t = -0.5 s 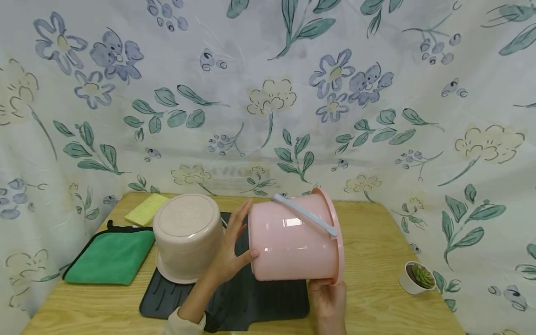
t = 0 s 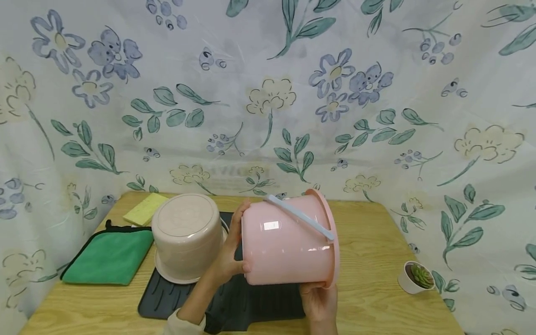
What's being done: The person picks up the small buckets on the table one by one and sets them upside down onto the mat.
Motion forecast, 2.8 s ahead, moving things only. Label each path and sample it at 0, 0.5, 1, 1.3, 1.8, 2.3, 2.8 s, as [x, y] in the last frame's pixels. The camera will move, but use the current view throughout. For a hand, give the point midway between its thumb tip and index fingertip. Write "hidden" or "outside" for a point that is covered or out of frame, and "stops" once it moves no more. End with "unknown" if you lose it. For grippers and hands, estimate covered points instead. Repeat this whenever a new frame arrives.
pink bucket with light blue handle: [290, 241] [291, 239] [290, 231] [285, 230] [280, 228] [273, 229] [268, 233]
left hand: [242, 229] [249, 234] [256, 223] [262, 221] stops
right hand: [321, 271] [320, 268] [308, 261] [305, 261] [300, 271] [299, 272] [297, 280]

